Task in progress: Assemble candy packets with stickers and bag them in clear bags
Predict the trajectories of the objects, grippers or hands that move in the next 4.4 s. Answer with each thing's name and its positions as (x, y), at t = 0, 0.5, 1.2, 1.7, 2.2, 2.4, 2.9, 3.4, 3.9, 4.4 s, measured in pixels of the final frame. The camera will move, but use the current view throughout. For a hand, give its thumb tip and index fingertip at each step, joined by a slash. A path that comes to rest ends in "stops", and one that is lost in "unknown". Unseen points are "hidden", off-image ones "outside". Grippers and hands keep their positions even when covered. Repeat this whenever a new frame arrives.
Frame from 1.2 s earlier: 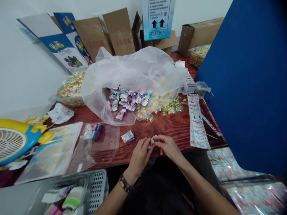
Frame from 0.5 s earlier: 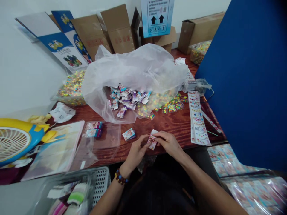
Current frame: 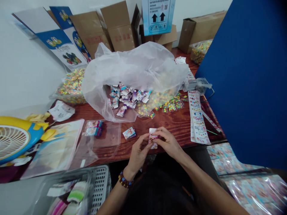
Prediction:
small pink and white candy packet: (153, 138) (154, 140) (154, 141) (154, 146) (155, 150) (156, 152) (156, 152) (157, 152) (150, 153) (128, 133)
left hand: (152, 144)/(153, 135) (151, 146)/(154, 138) (153, 143)/(152, 136) (154, 147)/(153, 141) (155, 148)/(151, 142) (156, 150)/(152, 143) (157, 151)/(154, 143) (156, 149)/(155, 138) (151, 149)/(151, 141) (115, 151)/(113, 144)
right hand: (155, 139)/(151, 136) (159, 139)/(157, 142) (160, 141)/(158, 135) (158, 143)/(154, 143) (157, 142)/(154, 142) (158, 144)/(154, 143) (159, 145)/(154, 145) (161, 147)/(155, 141) (157, 150)/(150, 145) (133, 137)/(128, 130)

